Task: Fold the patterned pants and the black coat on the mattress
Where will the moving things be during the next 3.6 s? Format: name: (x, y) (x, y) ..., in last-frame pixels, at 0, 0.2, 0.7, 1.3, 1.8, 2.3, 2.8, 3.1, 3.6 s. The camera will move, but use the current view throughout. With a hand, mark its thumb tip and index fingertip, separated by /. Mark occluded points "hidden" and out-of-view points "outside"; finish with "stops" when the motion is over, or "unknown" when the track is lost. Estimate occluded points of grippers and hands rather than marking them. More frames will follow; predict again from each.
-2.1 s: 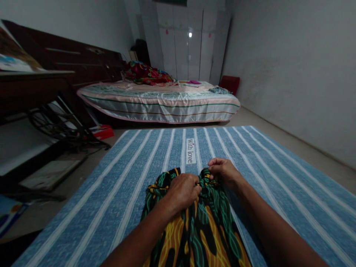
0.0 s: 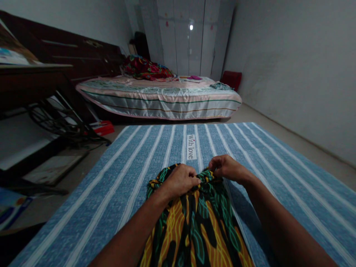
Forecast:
yellow, green and black patterned pants: (194, 225) (194, 224) (195, 223) (195, 227) (201, 229) (196, 227) stops
left hand: (199, 181)/(194, 186) (198, 186)/(195, 186) (193, 188)/(196, 188) (202, 197)/(196, 196) (204, 188)/(202, 190) (209, 183)/(203, 190) (205, 174)/(202, 182) (203, 170)/(200, 177) (203, 170)/(203, 157)
right hand: (216, 176)/(210, 172) (215, 171)/(208, 169) (213, 183)/(202, 189) (215, 181)/(209, 182) (215, 181)/(210, 181) (213, 179)/(209, 180) (211, 173)/(213, 169) (206, 182)/(214, 180) (203, 178)/(215, 180)

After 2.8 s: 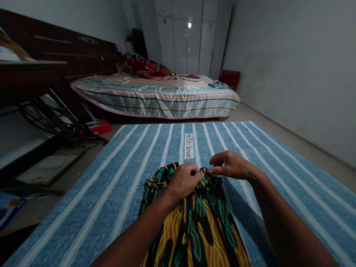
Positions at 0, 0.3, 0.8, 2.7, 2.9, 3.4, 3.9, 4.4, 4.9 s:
yellow, green and black patterned pants: (193, 224) (193, 224) (193, 224) (185, 247) (187, 235) (188, 222) (188, 225) (181, 229) (177, 235)
left hand: (202, 173)/(199, 181) (201, 169)/(197, 176) (201, 169)/(200, 156) (137, 234)/(151, 230) (155, 184)/(156, 182) (162, 163)/(160, 162) (159, 178)/(163, 174) (144, 200)/(161, 198) (146, 196)/(155, 199)
right hand: (208, 171)/(210, 168) (203, 181)/(212, 179) (200, 177)/(212, 178) (248, 255)/(228, 255) (223, 199)/(224, 203) (212, 170)/(215, 172) (216, 176)/(213, 173) (195, 213)/(195, 216) (174, 201)/(181, 204)

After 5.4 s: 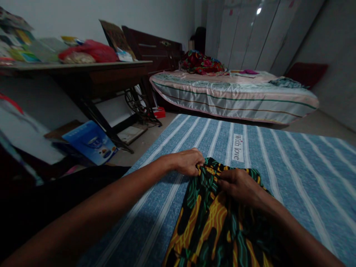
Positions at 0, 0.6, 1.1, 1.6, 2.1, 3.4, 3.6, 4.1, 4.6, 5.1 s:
yellow, green and black patterned pants: (220, 225) (219, 222) (219, 222) (220, 216) (236, 225) (236, 225) (235, 225) (236, 223) (232, 221) (232, 224)
right hand: (220, 183)/(227, 190) (218, 178)/(221, 185) (218, 173)/(221, 180) (223, 164)/(227, 168) (280, 204)/(284, 211) (282, 183)/(284, 187) (279, 177)/(278, 182) (274, 179)/(271, 176) (267, 186)/(263, 179) (264, 181)/(272, 184)

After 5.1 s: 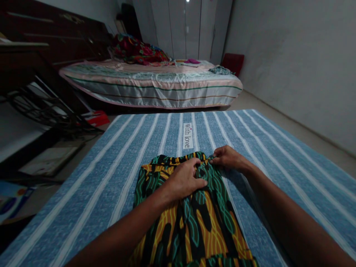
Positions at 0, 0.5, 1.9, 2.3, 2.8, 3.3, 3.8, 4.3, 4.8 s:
yellow, green and black patterned pants: (189, 217) (189, 214) (196, 218) (192, 226) (189, 221) (184, 212) stops
left hand: (206, 182)/(203, 165) (192, 179)/(195, 169) (199, 193)/(204, 188) (200, 196)/(203, 189) (193, 188)/(197, 183) (153, 165)/(148, 173) (155, 163)/(156, 161) (154, 166)/(152, 166) (151, 169)/(146, 172)
right hand: (210, 163)/(216, 163) (209, 162)/(216, 161) (211, 160)/(217, 164) (209, 168)/(214, 168) (208, 165)/(216, 169) (209, 158)/(215, 164) (200, 161)/(206, 165) (199, 161)/(203, 163) (201, 157)/(205, 158)

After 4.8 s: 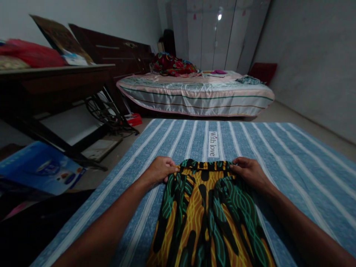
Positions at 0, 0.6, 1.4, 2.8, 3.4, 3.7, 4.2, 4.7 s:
yellow, green and black patterned pants: (207, 219) (207, 220) (213, 258) outside outside outside outside outside
left hand: (180, 169)/(175, 171) (180, 173)/(174, 175) (170, 188)/(170, 187) outside unknown
right hand: (229, 166)/(231, 167) (229, 166)/(232, 168) (243, 165)/(241, 169) unknown

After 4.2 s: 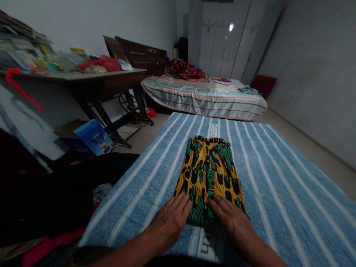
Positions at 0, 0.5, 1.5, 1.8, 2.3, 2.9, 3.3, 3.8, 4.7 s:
left hand: (177, 220)/(193, 203) (173, 224)/(186, 209) (180, 204)/(174, 206) (183, 200)/(176, 205) (183, 205)/(177, 203) (184, 211)/(176, 215) (181, 206)/(170, 218) (178, 203)/(170, 219) (176, 205)/(171, 210)
right hand: (224, 216)/(208, 202) (225, 225)/(210, 210) (235, 180)/(235, 180) (237, 179)/(236, 181) (237, 177)/(235, 179) (237, 177)/(236, 179) (236, 177)/(235, 179) (196, 177)/(197, 177) (192, 179)/(191, 179)

